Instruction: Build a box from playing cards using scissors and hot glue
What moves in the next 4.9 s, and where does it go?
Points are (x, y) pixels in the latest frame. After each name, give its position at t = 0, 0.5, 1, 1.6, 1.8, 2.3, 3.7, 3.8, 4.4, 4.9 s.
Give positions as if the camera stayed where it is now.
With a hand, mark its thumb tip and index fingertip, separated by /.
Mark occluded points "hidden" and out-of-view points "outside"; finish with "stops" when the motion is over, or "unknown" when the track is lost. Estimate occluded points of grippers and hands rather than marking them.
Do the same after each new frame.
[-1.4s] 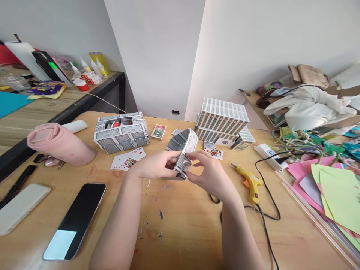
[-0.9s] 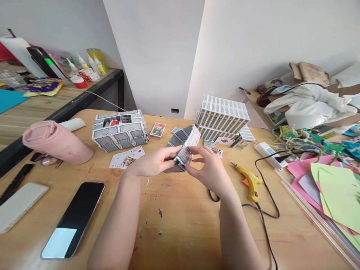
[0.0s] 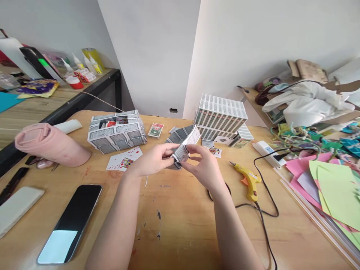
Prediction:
left hand: (181, 160)/(187, 146) (181, 161)/(188, 148) (178, 162)/(188, 148) (180, 162)/(189, 148) (179, 162)/(189, 149) (180, 161)/(189, 146) (177, 162)/(190, 148) (176, 161)/(189, 148) (177, 165)/(190, 154) (176, 167)/(190, 158)
right hand: (182, 163)/(185, 149) (178, 165)/(187, 150) (178, 166)/(187, 152) (179, 165)/(187, 152) (179, 166)/(187, 152) (181, 163)/(185, 152) (181, 164)/(185, 152) (180, 164)/(184, 153) (182, 165)/(185, 156) (182, 166)/(187, 161)

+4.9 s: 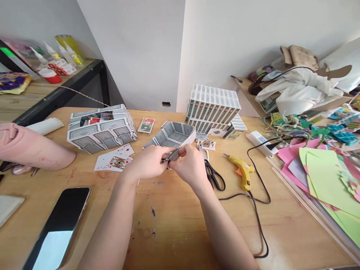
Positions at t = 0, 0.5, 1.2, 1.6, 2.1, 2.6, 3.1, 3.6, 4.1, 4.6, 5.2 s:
curved playing-card box lid: (172, 140) (170, 141) (174, 141) (174, 138) (173, 136) (173, 134) (172, 131) (171, 128) (169, 129) (172, 136) (169, 138)
left hand: (167, 164)/(182, 154) (168, 165)/(181, 159) (165, 164)/(175, 166) (165, 154)/(176, 140) (162, 151)/(170, 135) (162, 147)/(168, 129) (162, 145)/(165, 127) (161, 143)/(164, 125) (160, 144)/(159, 123) (165, 154)/(176, 137) (166, 158)/(181, 147)
right hand: (174, 162)/(178, 156) (178, 163)/(182, 160) (175, 162)/(184, 158) (171, 157)/(178, 151) (168, 152)/(174, 145) (168, 149)/(174, 141) (170, 148)/(173, 140) (170, 149)/(175, 137) (169, 150)/(171, 140) (174, 154)/(176, 151) (177, 158)/(179, 156)

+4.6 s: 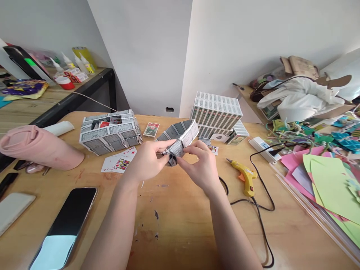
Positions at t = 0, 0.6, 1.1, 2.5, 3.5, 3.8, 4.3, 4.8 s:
curved playing-card box lid: (177, 140) (174, 141) (175, 144) (175, 140) (169, 144) (170, 145) (174, 141) (174, 139)
left hand: (170, 156)/(181, 140) (171, 160)/(186, 150) (171, 166)/(185, 163) (168, 154)/(173, 138) (170, 164)/(183, 159) (171, 167)/(184, 162) (169, 155)/(180, 147) (169, 154)/(175, 135)
right hand: (179, 156)/(180, 154) (182, 161)/(183, 159) (182, 166)/(187, 166) (176, 157)/(179, 151) (178, 165)/(177, 157) (179, 166)/(179, 162) (178, 160)/(179, 153) (178, 159)/(178, 151)

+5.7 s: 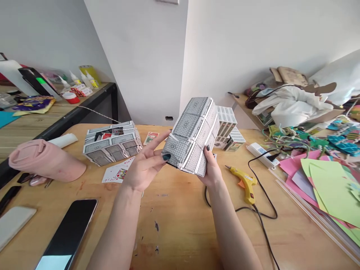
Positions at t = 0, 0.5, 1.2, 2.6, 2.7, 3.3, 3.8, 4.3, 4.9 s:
curved playing-card box lid: (192, 136) (190, 141) (192, 144) (169, 160) stops
yellow hot glue gun: (245, 182) (245, 182) (245, 182) (244, 179) (243, 179) (184, 155) (178, 153) stops
left hand: (168, 155)/(169, 133) (163, 164)/(166, 151) (166, 168)/(169, 156) (150, 177)/(152, 166) (150, 177)/(152, 166) (152, 174)/(155, 162) stops
right hand: (203, 147)/(197, 143) (200, 147)/(193, 144) (202, 148)/(196, 145) (238, 182)/(255, 184) (237, 181)/(248, 185) (188, 163)/(190, 156) (185, 160)/(186, 152) (189, 160)/(188, 152) (190, 159)/(188, 151)

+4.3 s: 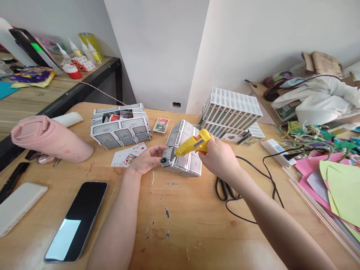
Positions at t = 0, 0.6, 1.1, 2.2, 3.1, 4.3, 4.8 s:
yellow hot glue gun: (195, 143) (196, 141) (198, 138) (198, 139) (201, 146) (202, 188) (201, 185)
left hand: (164, 162)/(167, 150) (164, 161)/(168, 149) (164, 162)/(167, 150) (164, 162)/(168, 150) (165, 162)/(167, 150) (165, 155)/(166, 146) (172, 156)/(172, 145)
right hand: (205, 152)/(203, 143) (206, 150)/(204, 142) (206, 146)/(205, 141) (205, 148)/(206, 143) (208, 153)/(207, 152) (208, 194)/(209, 185) (196, 145)/(198, 142)

